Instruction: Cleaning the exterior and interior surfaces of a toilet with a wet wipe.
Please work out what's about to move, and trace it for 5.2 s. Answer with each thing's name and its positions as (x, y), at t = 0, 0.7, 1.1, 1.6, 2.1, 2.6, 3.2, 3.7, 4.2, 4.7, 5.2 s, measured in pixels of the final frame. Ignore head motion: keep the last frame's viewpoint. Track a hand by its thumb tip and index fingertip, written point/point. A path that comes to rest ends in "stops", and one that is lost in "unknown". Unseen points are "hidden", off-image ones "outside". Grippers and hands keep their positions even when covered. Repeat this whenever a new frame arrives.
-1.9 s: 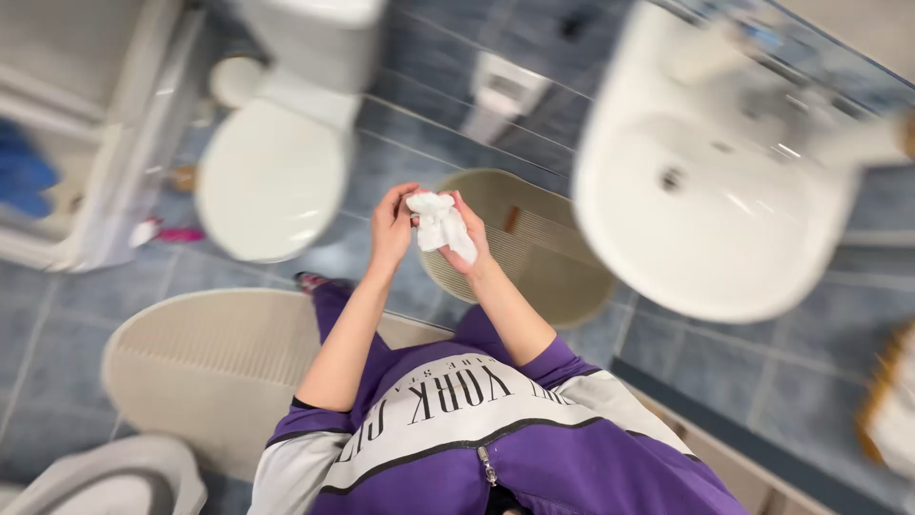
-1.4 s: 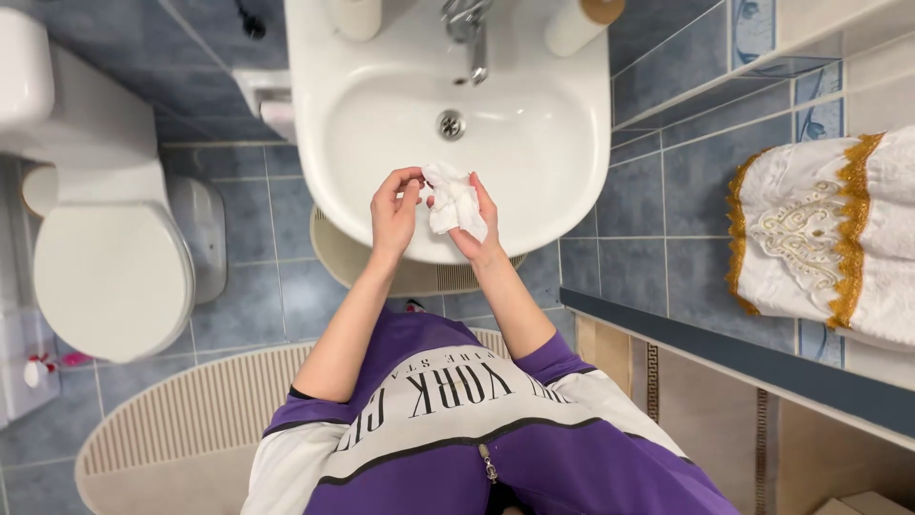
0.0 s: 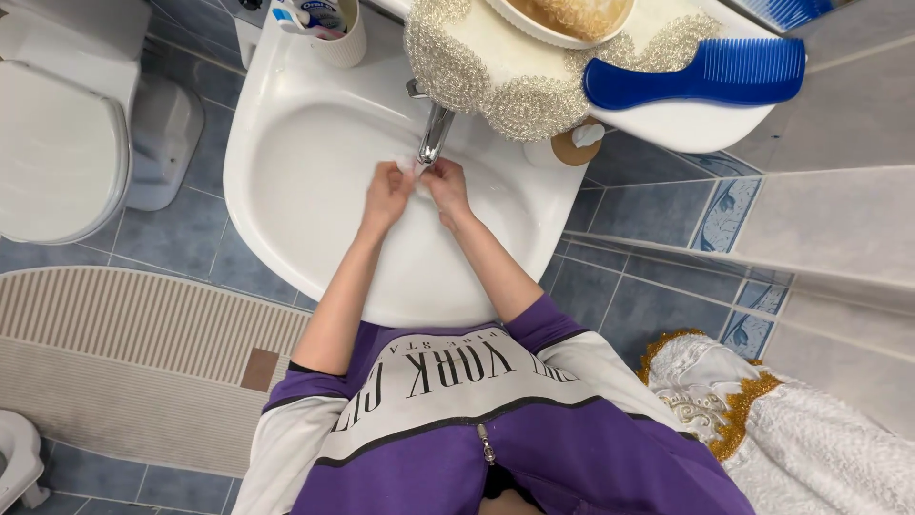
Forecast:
white wet wipe: (416, 173) (429, 174) (429, 194) (434, 194) (420, 188) (424, 200) (393, 202) (407, 196) (379, 188) (388, 184) (396, 180)
left hand: (413, 172)/(399, 167) (435, 191)/(428, 184) (413, 162)/(422, 163) (429, 173)/(425, 182) (412, 159)/(411, 167) (402, 184)/(390, 180) (372, 166)/(403, 175) (401, 177)/(408, 178) (359, 160)/(376, 166) (421, 164)/(419, 140) (386, 145)/(393, 146)
right hand: (420, 176)/(417, 167) (428, 163)/(430, 166) (438, 175)/(438, 184) (448, 201)/(454, 196) (436, 180)/(438, 172) (455, 179)/(466, 195) (384, 187)/(385, 186) (417, 184)/(405, 182) (383, 192)/(388, 187) (435, 176)/(415, 179) (420, 179)/(422, 167)

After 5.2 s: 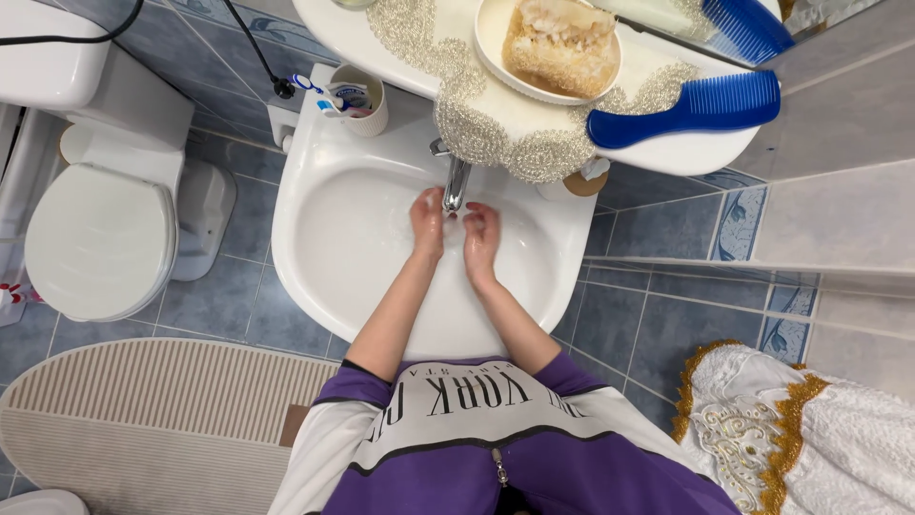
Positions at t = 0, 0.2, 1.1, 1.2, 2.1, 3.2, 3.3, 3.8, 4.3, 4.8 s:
white wet wipe: (445, 217) (446, 221) (451, 242) (455, 235) hidden (461, 233) (463, 228) (454, 221) (369, 253) (221, 319)
chrome faucet lever: hidden (461, 155) (494, 147) stops
left hand: (434, 187)/(439, 187) (453, 188)/(450, 188) (406, 213)/(434, 238) (392, 226)/(423, 242) (492, 209)/(492, 222) (439, 180)/(453, 202) (419, 172)/(439, 200) (401, 200)/(436, 212) (391, 256)/(377, 249) (204, 322)/(202, 329)
right hand: (469, 215)/(469, 204) (451, 184)/(452, 153) (475, 216)/(458, 213) (479, 214)/(464, 210) (448, 281)/(465, 280) (466, 275)/(459, 263) (475, 246)/(474, 246) (463, 201)/(453, 204) (360, 255)/(362, 254) (215, 286)/(223, 298)

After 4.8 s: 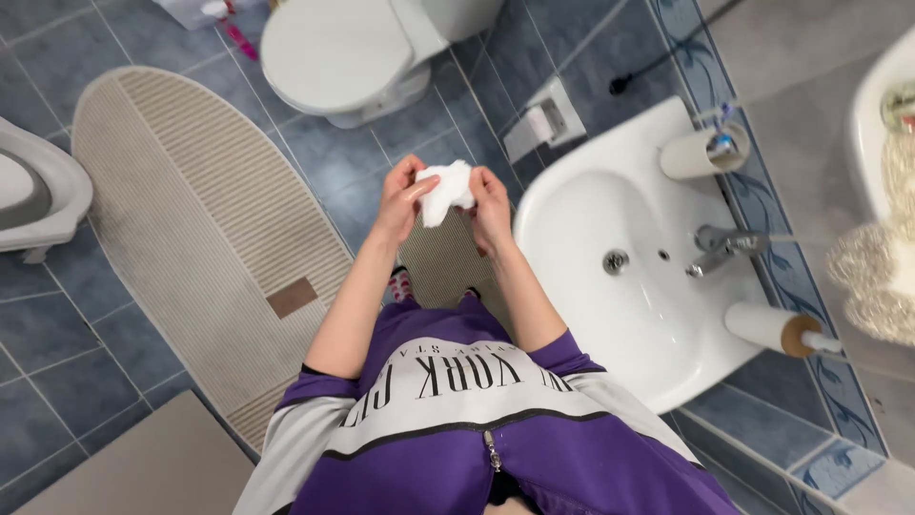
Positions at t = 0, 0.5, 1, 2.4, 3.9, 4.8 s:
white wet wipe: (446, 190) (407, 123) (420, 100) (340, 87) (317, 6) (354, 31)
left hand: (440, 179)/(426, 179) (365, 99)/(362, 101) (408, 101)/(396, 74) (365, 52)/(386, 70) (294, 27)/(291, 9) (303, 70)/(305, 74)
right hand: (475, 168)/(465, 180) (440, 110)/(437, 102) (448, 77)/(449, 81) (393, 62)/(379, 75) (322, 30)/outside (354, 50)/(349, 19)

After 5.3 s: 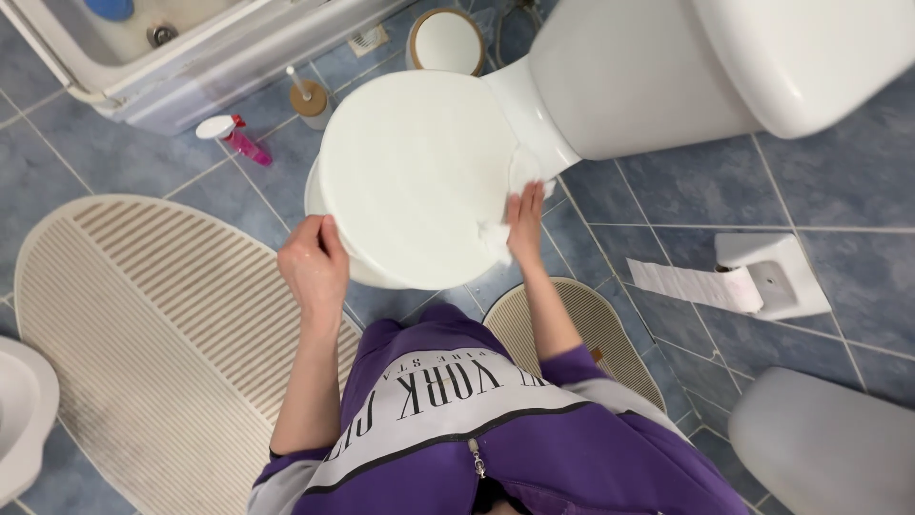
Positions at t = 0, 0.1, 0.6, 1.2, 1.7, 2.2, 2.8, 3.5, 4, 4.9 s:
white wet wipe: (518, 200) (509, 243) (636, 155) (599, 9) (648, 104) (530, 89) (536, 14) (509, 100) (571, 74) (598, 181)
white toilet lid: (419, 177) (436, 174) (573, 62) (614, 76) stops
left hand: (328, 218)/(334, 230) (356, 201)/(361, 216) (517, 134)/(519, 117) (478, 158)/(481, 149) (460, 140)/(463, 136) (466, 149)/(470, 147) (454, 156)/(459, 157) (455, 160)/(460, 159) (457, 162)/(462, 162) (477, 187)/(481, 182)
right hand: (512, 197)/(528, 183) (515, 223)/(519, 203) (615, 168)/(667, 143) (573, 47)/(614, 5) (634, 116)/(652, 84) (508, 77)/(495, 60) (542, 29)/outside (492, 97)/(489, 94) (559, 79)/(574, 45) (605, 200)/(604, 181)

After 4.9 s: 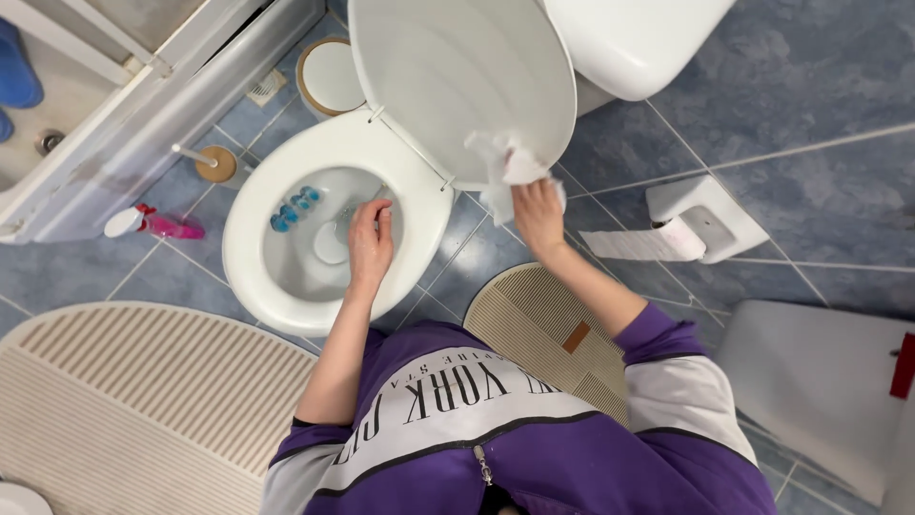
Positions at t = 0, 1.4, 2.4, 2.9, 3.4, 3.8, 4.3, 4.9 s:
white wet wipe: (509, 170) (347, 311) (421, 208) (414, 280) (432, 213) (428, 209) (270, 165) (252, 191)
left hand: (387, 211)/(391, 204) (273, 295)/(278, 286) (253, 304)/(259, 295) (266, 296)/(274, 287) (274, 295)/(282, 286) (270, 294)/(274, 285) (251, 310)/(255, 301) (231, 328)/(234, 318)
right hand: (522, 187)/(516, 169) (360, 365)/(338, 331) (436, 222)/(431, 192) (436, 249)/(431, 249) (446, 197)/(440, 192) (424, 229)/(411, 201) (278, 205)/(260, 168) (263, 203)/(242, 174)

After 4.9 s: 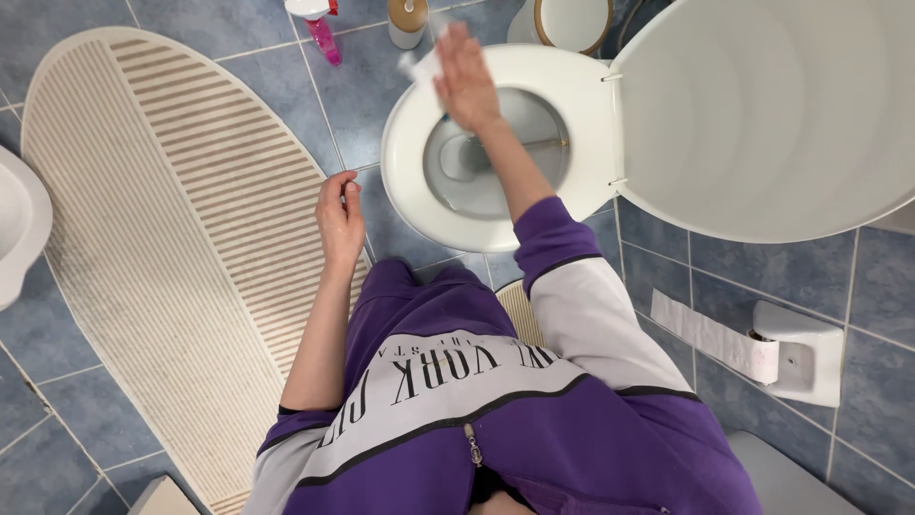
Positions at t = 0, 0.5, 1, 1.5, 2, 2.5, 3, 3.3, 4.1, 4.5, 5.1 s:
white wet wipe: (432, 60) (416, 236) (583, 106) (387, 200) (506, 253) (812, 255) (876, 208) (839, 227) (772, 262) (877, 334) outside
white toilet seat: (497, 149) (497, 149) (497, 149) (490, 160) (572, 179) (897, 217) outside stops
left hand: (349, 183)/(356, 174) (378, 188)/(369, 169) (378, 193)/(370, 177) (340, 173)/(342, 177) (446, 167)/(452, 163) (641, 236)/(673, 190) (649, 216)/(670, 170) (703, 162)/(727, 117) (703, 218)/(726, 188) (656, 228)/(673, 204) (645, 228)/(660, 204)
right hand: (432, 78)/(437, 37) (442, 263)/(424, 245) (561, 120)/(591, 92) (394, 237)/(380, 208) (515, 275)/(510, 259) (783, 300)/(817, 276) (843, 223)/(870, 190) (885, 30)/outside (767, 276)/(771, 253) outside outside

